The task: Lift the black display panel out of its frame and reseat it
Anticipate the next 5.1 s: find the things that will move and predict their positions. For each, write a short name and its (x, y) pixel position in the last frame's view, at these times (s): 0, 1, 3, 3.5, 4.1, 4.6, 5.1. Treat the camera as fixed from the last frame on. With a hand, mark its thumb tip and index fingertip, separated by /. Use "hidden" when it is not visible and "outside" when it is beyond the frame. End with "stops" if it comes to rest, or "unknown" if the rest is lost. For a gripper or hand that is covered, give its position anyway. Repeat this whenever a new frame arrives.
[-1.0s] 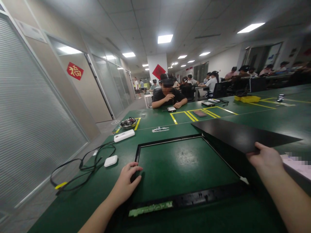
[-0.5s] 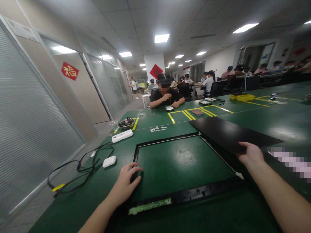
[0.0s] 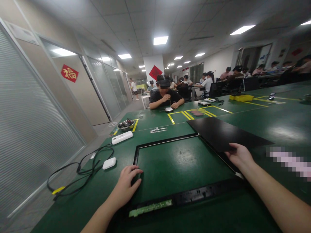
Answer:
black flat display panel: (224, 134) (197, 140) (199, 146) (168, 162) (166, 165) (172, 165) (174, 166)
left hand: (139, 179)/(144, 175) (139, 180)/(144, 174) (138, 175)/(141, 168) unknown
right hand: (227, 145)/(230, 142) (200, 153)/(200, 153) (232, 146)/(231, 147) (210, 152)/(207, 150) (209, 159)/(209, 159) (214, 154)/(216, 157) (216, 153)/(217, 157)

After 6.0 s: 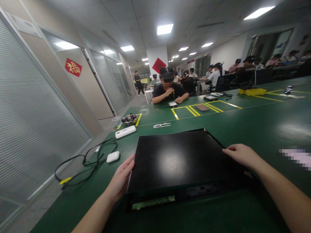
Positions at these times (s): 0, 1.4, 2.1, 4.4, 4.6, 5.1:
left hand: (139, 161)/(139, 153) (139, 169)/(140, 160) (144, 175)/(143, 160) unknown

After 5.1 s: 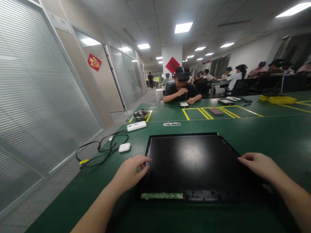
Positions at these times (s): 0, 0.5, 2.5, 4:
black flat display panel: (191, 160) (191, 161) (189, 156) (291, 138)
left hand: (147, 167)/(152, 164) (148, 162)/(145, 154) (149, 161)/(145, 142) (150, 166)/(152, 156)
right hand: (238, 157)/(240, 162) (228, 156)/(228, 148) unknown

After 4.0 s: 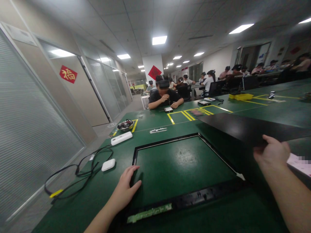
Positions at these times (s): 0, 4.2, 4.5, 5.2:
black flat display panel: (250, 129) (167, 164) (168, 163) (171, 162)
left hand: (138, 180)/(140, 168) (123, 167)/(124, 161) (124, 166)/(125, 159) (129, 167)/(128, 159)
right hand: (259, 137)/(274, 141) (215, 152)/(212, 149) (217, 152)/(213, 148) unknown

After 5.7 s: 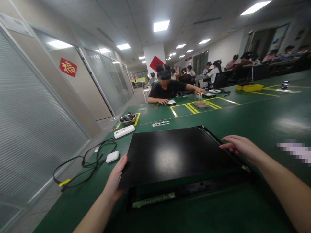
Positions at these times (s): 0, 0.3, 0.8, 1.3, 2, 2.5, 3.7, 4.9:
black flat display panel: (172, 154) (167, 155) (174, 154) (176, 153) (177, 156) (177, 157) (178, 157) (181, 159)
left hand: (131, 157)/(131, 151) (123, 159)/(125, 150) (134, 160)/(134, 152) (137, 160)/(138, 151) (140, 164)/(140, 154) (140, 165)/(139, 154) (138, 162)/(137, 155) (138, 172)/(134, 162)
right hand: (223, 138)/(222, 140) (220, 140)/(220, 141) (225, 141)/(225, 141) (226, 141)/(225, 143) (221, 145)/(223, 148) (222, 145)/(224, 149) (222, 146)/(224, 150) (221, 143)/(220, 144)

